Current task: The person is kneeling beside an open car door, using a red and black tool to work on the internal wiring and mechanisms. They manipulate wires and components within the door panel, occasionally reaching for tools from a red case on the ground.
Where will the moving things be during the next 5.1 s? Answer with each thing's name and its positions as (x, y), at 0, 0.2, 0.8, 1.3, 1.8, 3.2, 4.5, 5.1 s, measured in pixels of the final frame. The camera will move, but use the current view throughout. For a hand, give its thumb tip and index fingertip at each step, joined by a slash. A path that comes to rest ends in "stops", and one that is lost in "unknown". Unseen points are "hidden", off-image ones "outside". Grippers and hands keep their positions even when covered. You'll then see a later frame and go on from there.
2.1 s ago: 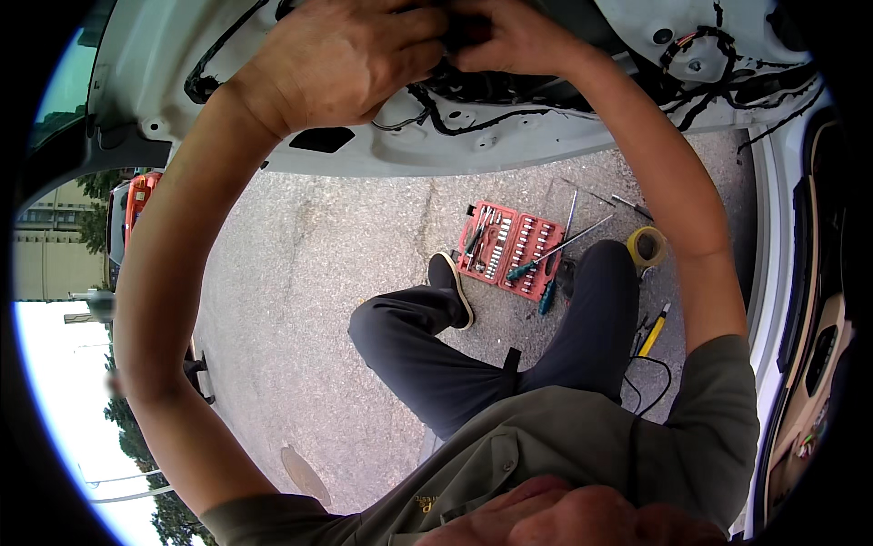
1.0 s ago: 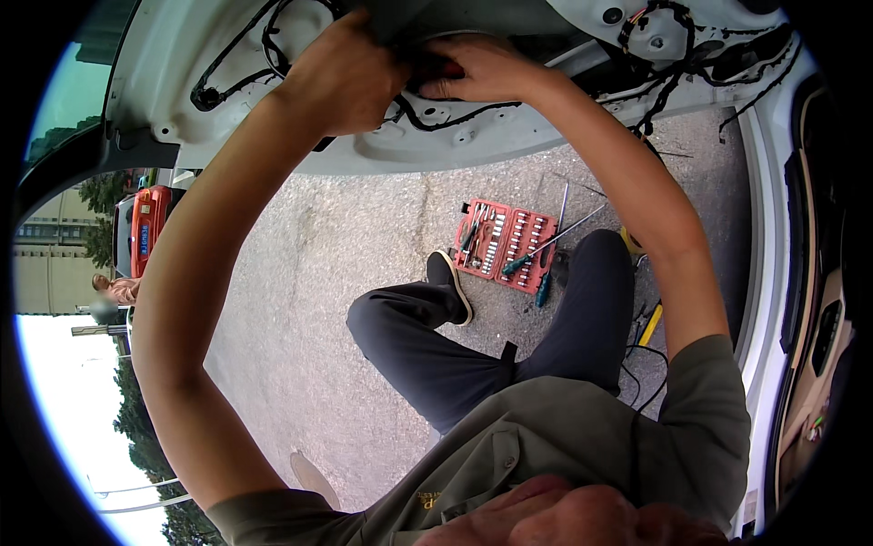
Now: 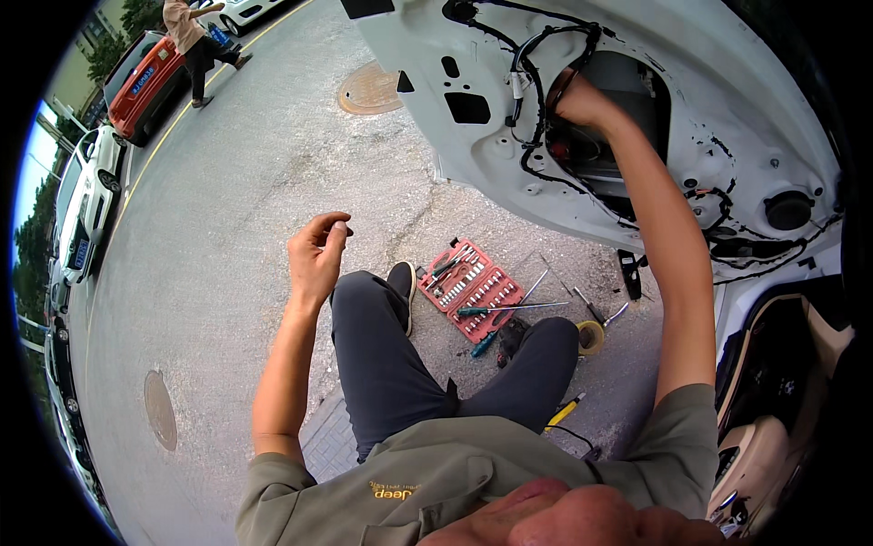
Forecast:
left hand: (341, 224)/(347, 218) (443, 215)/(448, 210) (480, 232)/(487, 225) (492, 237)/(499, 230) (488, 245)/(494, 234) (389, 111)/(387, 100) (429, 158)/(427, 135) (451, 128)/(459, 120)
right hand: (546, 106)/(541, 99) (530, 111)/(523, 109) (501, 109)/(495, 108) (488, 107)/(482, 105) (495, 105)/(488, 103) (513, 80)/(506, 76) (511, 71)/(504, 66) (520, 69)/(512, 63)

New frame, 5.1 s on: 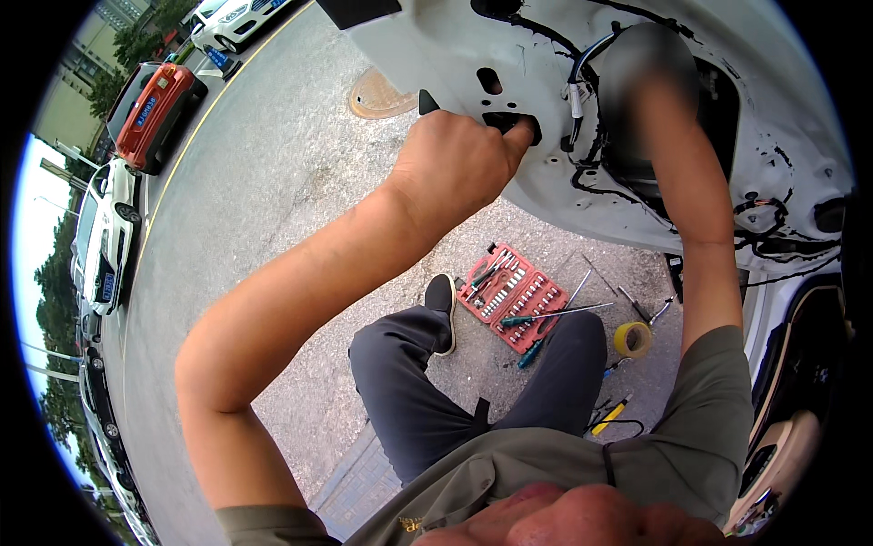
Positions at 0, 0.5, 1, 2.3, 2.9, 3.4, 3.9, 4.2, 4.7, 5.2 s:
red and black door latch assembly: hidden hidden (604, 150) (602, 130) hidden hidden hidden hidden hidden hidden
left hand: (483, 150)/(491, 139) (463, 132)/(474, 120) (470, 139)/(466, 125) (466, 137)/(467, 121) (467, 136)/(470, 119) (468, 145)/(481, 118) (474, 191)/(472, 174) (462, 156)/(453, 135) (468, 147)/(449, 116) (493, 142)/(455, 113)
right hand: (546, 62)/(536, 56) (554, 70)/(544, 61) (608, 169)/(602, 180) (565, 122)/(550, 114) (551, 103)/(537, 96) (549, 87)/(536, 80) (585, 63)/(572, 52) (590, 49)/(578, 39) (581, 39)/(570, 29) (593, 47)/(582, 36)

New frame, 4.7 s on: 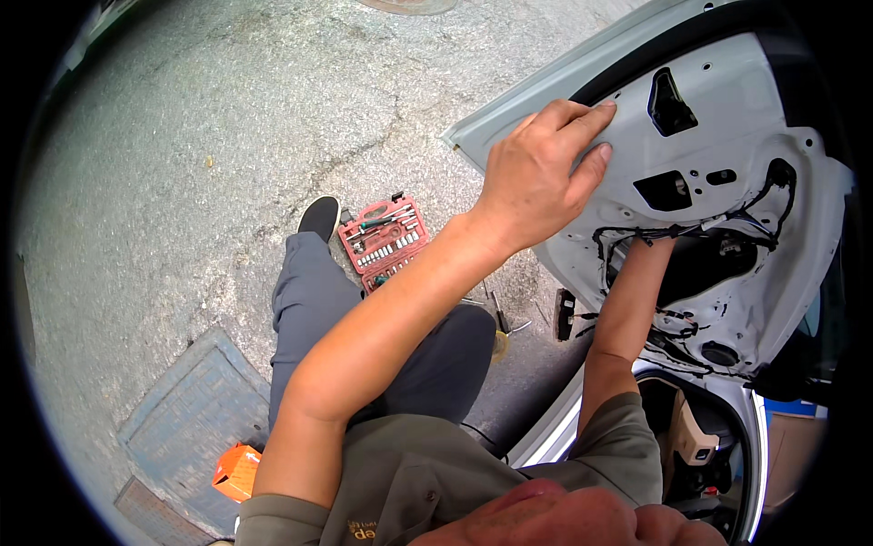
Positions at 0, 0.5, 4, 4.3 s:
right hand: (675, 133)/(668, 115) (678, 147)/(672, 128) (648, 157)/(656, 133) (641, 127)/(648, 106)

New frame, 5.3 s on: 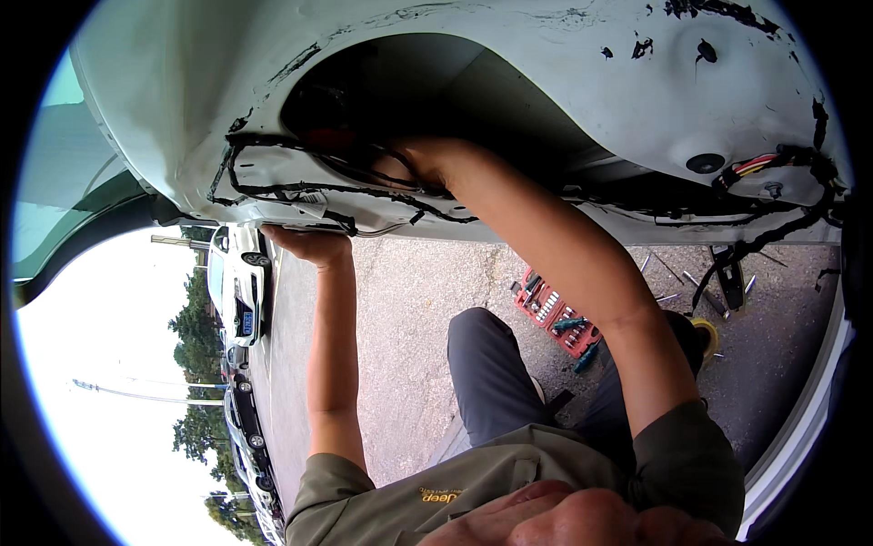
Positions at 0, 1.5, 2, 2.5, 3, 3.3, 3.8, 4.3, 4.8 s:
red and black door latch assembly: (331, 134) (384, 169) (352, 176) (416, 176) hidden hidden hidden hidden hidden
left hand: (258, 229)/(266, 183) (360, 217)/(343, 198) (289, 287)/(288, 262) (307, 247)/(266, 234) (337, 213)/(298, 196) (340, 211)/(301, 195) (338, 211)/(299, 197) (336, 220)/(292, 219) (355, 233)/(339, 215)
right hand: (335, 156)/(317, 131) (351, 151)/(325, 134) (348, 179)/(339, 168) (369, 167)/(358, 156) (391, 129)/(388, 119) (391, 119)/(390, 109) (398, 106)/(398, 98) (407, 84)/(408, 76) (426, 61)/(429, 55)

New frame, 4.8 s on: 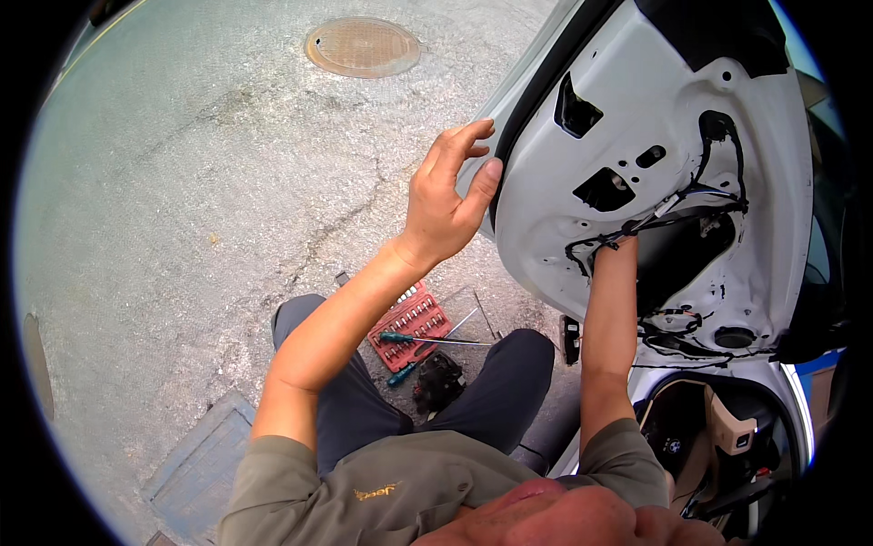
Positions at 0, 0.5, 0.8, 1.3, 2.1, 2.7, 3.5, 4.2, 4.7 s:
red and black door latch assembly: hidden hidden hidden hidden hidden hidden hidden (580, 147) (573, 172)
left hand: (499, 165)/(486, 121) (544, 165)/(527, 112) (570, 151)/(542, 87) (578, 153)/(552, 85) (581, 154)/(551, 89) (585, 158)/(553, 90) (592, 189)/(541, 85) (561, 153)/(527, 59) (531, 131)/(513, 57)
right hand: (622, 145)/(610, 131) (619, 153)/(608, 140) (616, 149)/(605, 137) (631, 149)/(619, 137) (646, 152)/(634, 143) (645, 151)/(632, 143) (598, 128)/(579, 122) (578, 137)/(557, 138) (577, 188)/(558, 177)

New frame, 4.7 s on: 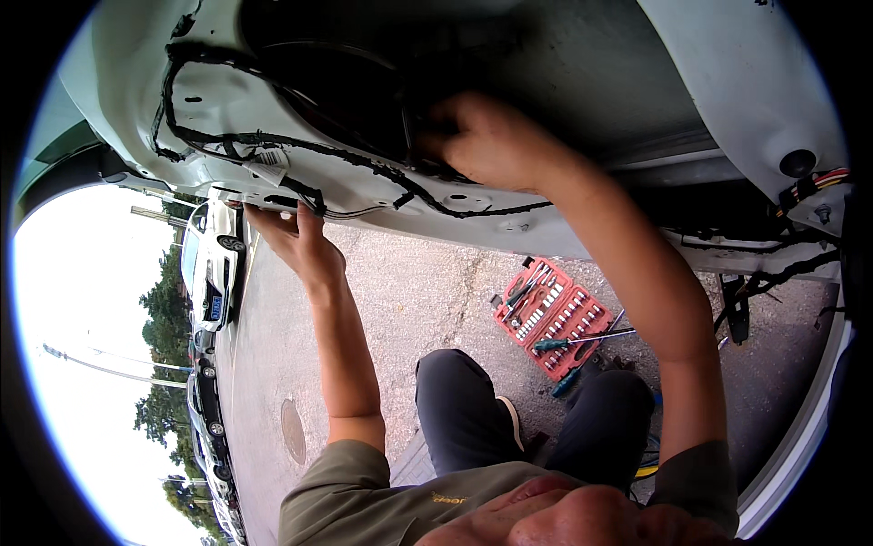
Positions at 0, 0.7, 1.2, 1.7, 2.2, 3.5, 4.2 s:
red and black door latch assembly: (402, 134) (362, 119) hidden hidden hidden hidden hidden
left hand: (295, 193)/(256, 179) (300, 199)/(251, 186) (303, 205)/(251, 190) (287, 199)/(260, 181) (268, 206)/(277, 187) (289, 194)/(245, 177) (306, 168)/(251, 156)
right hand: (412, 146)/(414, 147) (422, 123)/(428, 104) (338, 22)/(340, 19) (367, 4)/(354, 23) (400, 43)/(401, 69) (415, 168)/(391, 99) (722, 314)/(699, 222)

